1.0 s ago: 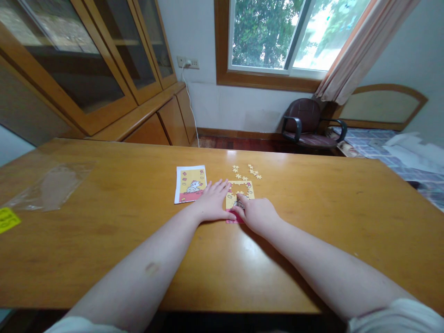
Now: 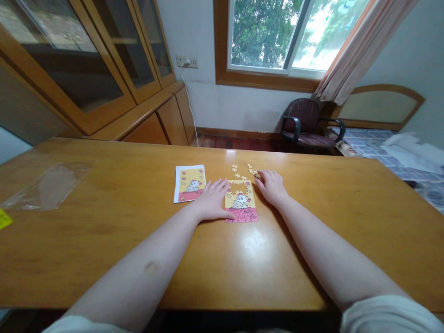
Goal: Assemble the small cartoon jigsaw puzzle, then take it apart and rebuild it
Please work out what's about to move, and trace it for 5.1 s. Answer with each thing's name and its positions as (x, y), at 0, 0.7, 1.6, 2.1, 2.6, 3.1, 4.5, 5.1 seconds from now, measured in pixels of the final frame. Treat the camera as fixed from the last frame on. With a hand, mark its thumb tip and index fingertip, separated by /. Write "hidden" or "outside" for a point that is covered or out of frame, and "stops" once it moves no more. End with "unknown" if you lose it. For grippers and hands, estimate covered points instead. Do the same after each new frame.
small yellow jigsaw piece: (234, 170) (234, 170) (235, 170) (244, 202) (252, 198) (248, 201) (244, 194) (243, 193)
right hand: (257, 179)/(258, 173) (243, 168)/(245, 170) (235, 169)/(237, 169) (245, 206)/(244, 205) (256, 197)/(253, 199) (248, 207)/(253, 207) (244, 205)/(245, 194) (240, 205)/(242, 193)

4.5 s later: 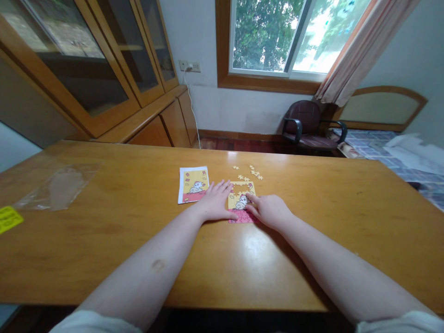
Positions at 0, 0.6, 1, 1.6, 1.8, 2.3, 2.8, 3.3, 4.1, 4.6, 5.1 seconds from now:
small yellow jigsaw piece: (257, 174) (257, 174) (257, 174) (257, 174) (256, 175) (256, 178) (256, 179) (255, 179) (242, 187) (243, 188) (238, 191)
right hand: (247, 206)/(248, 195) (243, 206)/(245, 194) (251, 194)/(252, 186) (258, 177)/(257, 167) (257, 178)/(255, 175) (259, 179)/(258, 180) (259, 180)/(258, 180) (258, 180)/(256, 178) (245, 189)/(244, 188) (247, 187)/(244, 187) (242, 192)/(239, 192)

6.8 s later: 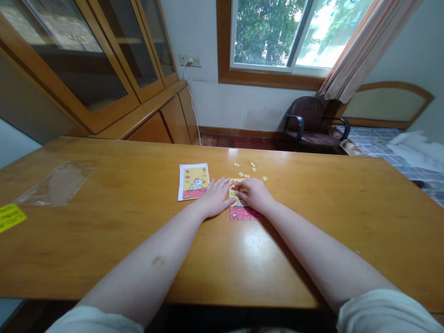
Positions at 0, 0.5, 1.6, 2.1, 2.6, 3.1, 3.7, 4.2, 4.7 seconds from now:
small yellow jigsaw piece: (236, 189) (253, 174) (238, 181) (238, 182) (238, 182) (239, 179) (233, 185) (233, 185) hidden
right hand: (237, 193)/(234, 189) (253, 177)/(253, 174) (239, 183)/(238, 181) (239, 181)/(238, 179) (240, 183)/(238, 181) (239, 181)/(236, 179) (237, 185)/(234, 184) (237, 186)/(233, 184) (245, 186)/(240, 187)

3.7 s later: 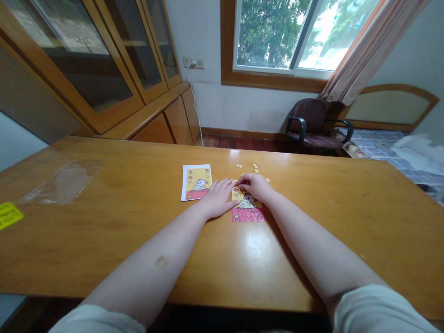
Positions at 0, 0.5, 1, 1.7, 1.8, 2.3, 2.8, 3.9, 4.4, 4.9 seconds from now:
small yellow jigsaw piece: (257, 170) (257, 170) (257, 170) (257, 170) (257, 170) (260, 171) (259, 175) (241, 188) (245, 188) (240, 193)
right hand: (240, 187)/(237, 185) (240, 187)/(236, 186) (248, 187)/(242, 188) (269, 168)/(268, 169) (264, 170)/(260, 169) (260, 173)/(258, 173) (260, 176)/(261, 174) (241, 192)/(242, 187) (247, 192)/(246, 191) (245, 202)/(242, 200)

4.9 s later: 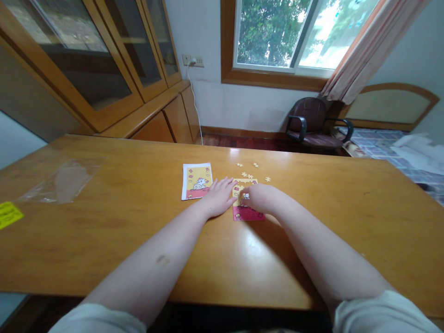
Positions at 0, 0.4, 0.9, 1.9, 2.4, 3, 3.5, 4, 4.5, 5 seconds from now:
small yellow jigsaw piece: (250, 176) (250, 176) (250, 176) (245, 177) (245, 184) (243, 188) (242, 189) (242, 189) (241, 187) (240, 185)
right hand: (245, 200)/(242, 199) (243, 199)/(239, 192) (256, 172)/(256, 175) (246, 178)/(244, 177) (244, 185)/(247, 185) (245, 189)/(245, 190) (242, 215)/(242, 196) (232, 209)/(241, 189) (234, 201)/(241, 187) (233, 197)/(242, 183)

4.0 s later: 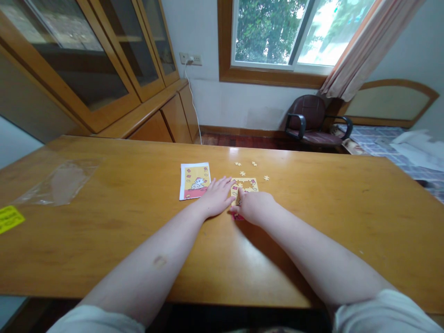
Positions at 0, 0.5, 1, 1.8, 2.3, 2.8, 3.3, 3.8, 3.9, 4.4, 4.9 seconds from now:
small yellow jigsaw piece: (266, 178) (266, 178) (266, 178) (266, 178) (266, 178) (265, 177) (264, 176) (263, 177) (262, 177) (244, 184) (242, 184)
right hand: (230, 208)/(240, 188) (232, 200)/(240, 186) (232, 196)/(240, 182) (229, 191)/(237, 187) (272, 176)/(273, 175) (265, 181)/(266, 180) (264, 184)/(265, 182) (265, 186)/(263, 184) (265, 186)/(264, 182) (244, 191)/(242, 188) (244, 184)/(240, 185)

